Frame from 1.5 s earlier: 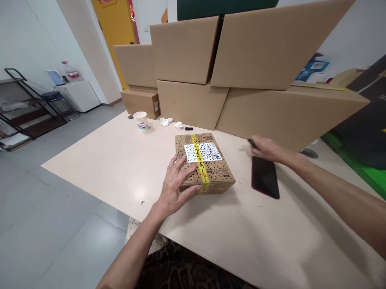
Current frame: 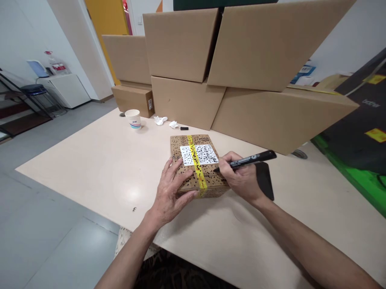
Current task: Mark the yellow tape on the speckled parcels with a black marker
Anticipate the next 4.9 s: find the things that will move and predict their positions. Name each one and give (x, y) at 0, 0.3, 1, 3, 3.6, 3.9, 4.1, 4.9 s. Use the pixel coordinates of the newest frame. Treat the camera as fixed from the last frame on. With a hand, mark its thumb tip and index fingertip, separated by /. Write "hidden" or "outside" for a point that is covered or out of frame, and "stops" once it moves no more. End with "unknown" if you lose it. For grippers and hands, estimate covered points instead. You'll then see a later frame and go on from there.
black marker: (246, 161) (263, 163) (254, 162) (260, 196) stops
smartphone in a red case: (264, 181) (264, 181) (264, 181) (250, 171) (257, 168) (266, 170) (264, 186) (230, 195)
right hand: (220, 160)/(226, 170) (225, 161)/(230, 173) (221, 161)/(229, 175) (253, 168)/(259, 161) (263, 165)/(255, 160) (273, 169)/(261, 157) (265, 185)/(251, 165) (236, 195)/(222, 170)

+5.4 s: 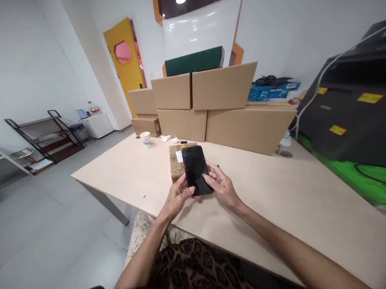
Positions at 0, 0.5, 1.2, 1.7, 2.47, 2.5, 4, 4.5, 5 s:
speckled cardboard parcel with yellow tape: (178, 163) (178, 163) (178, 163) (178, 163) (178, 163) (178, 163) (190, 178) (189, 163) (190, 177)
black marker: (218, 167) (218, 167) (218, 167) (218, 167) (217, 169) (218, 168) (235, 165) stops
smartphone in a red case: (197, 170) (194, 171) (234, 168) (253, 176) stops
left hand: (199, 188)/(196, 169) (197, 188)/(195, 170) (199, 187)/(194, 168) (189, 188)/(185, 171) (174, 187)/(170, 172) (173, 187)/(169, 172) unknown
right hand: (204, 175)/(202, 162) (204, 178)/(202, 160) (239, 180)/(241, 171) (253, 183)/(258, 177) (218, 178)/(216, 166) (220, 177)/(218, 165) (209, 156)/(204, 160) (226, 143)/(210, 152) (212, 153)/(204, 154)

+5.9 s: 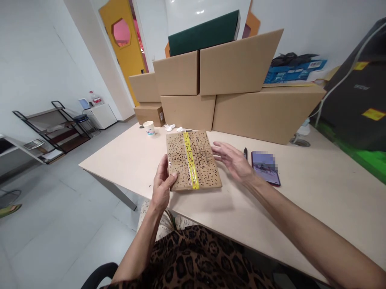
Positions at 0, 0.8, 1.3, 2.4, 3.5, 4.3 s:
speckled cardboard parcel with yellow tape: (192, 161) (205, 159) (189, 161) (195, 144) (193, 157) (195, 156)
left hand: (176, 171)/(167, 154) (180, 177)/(177, 161) (161, 158)/(173, 154) (182, 156)/(166, 142) (171, 162)/(167, 153) (161, 151)/(171, 149)
right hand: (219, 145)/(214, 145) (233, 134)/(225, 141) (230, 146)/(219, 151) (220, 150)/(217, 139) (202, 177)/(191, 169) (224, 156)/(219, 131)

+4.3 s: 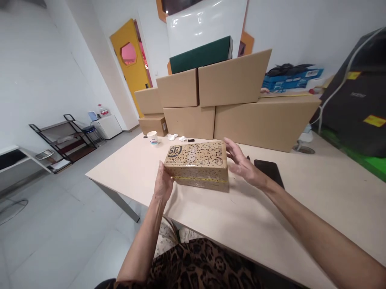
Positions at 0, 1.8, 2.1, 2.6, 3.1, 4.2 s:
speckled cardboard parcel with yellow tape: (198, 165) (207, 164) (209, 166) (202, 170) (202, 171) (206, 151)
left hand: (165, 160)/(174, 158) (180, 164)/(178, 154) (182, 162)/(186, 157) (174, 167)/(179, 160) (166, 164)/(167, 158) (184, 173)/(184, 159)
right hand: (226, 164)/(221, 140) (226, 154)/(221, 148) (224, 158)/(231, 139) (226, 162)/(223, 140) (218, 166)/(221, 147) (221, 156)/(225, 150)

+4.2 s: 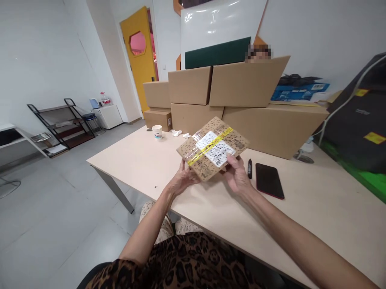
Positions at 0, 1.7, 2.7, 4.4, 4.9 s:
speckled cardboard parcel with yellow tape: (212, 149) (214, 174) (213, 166) (224, 161) (225, 163)
left hand: (189, 167)/(188, 154) (182, 158)/(191, 158) (183, 157)/(182, 159) (201, 157)/(199, 152) (200, 155)/(200, 151)
right hand: (227, 154)/(230, 150) (250, 159)/(240, 166) (257, 174)/(247, 168) (249, 225)/(245, 207) (253, 225)/(255, 209)

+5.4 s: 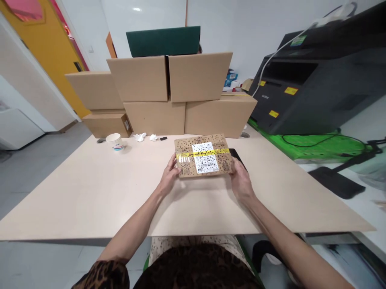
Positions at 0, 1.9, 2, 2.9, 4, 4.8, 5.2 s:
speckled cardboard parcel with yellow tape: (204, 156) (201, 173) (200, 173) (200, 178) (184, 171) stops
black marker: (220, 152) (220, 152) (220, 152) (220, 152) (220, 152) (214, 145) (240, 150)
right hand: (235, 160)/(227, 157) (232, 162)/(222, 158) (229, 164)/(216, 163) unknown

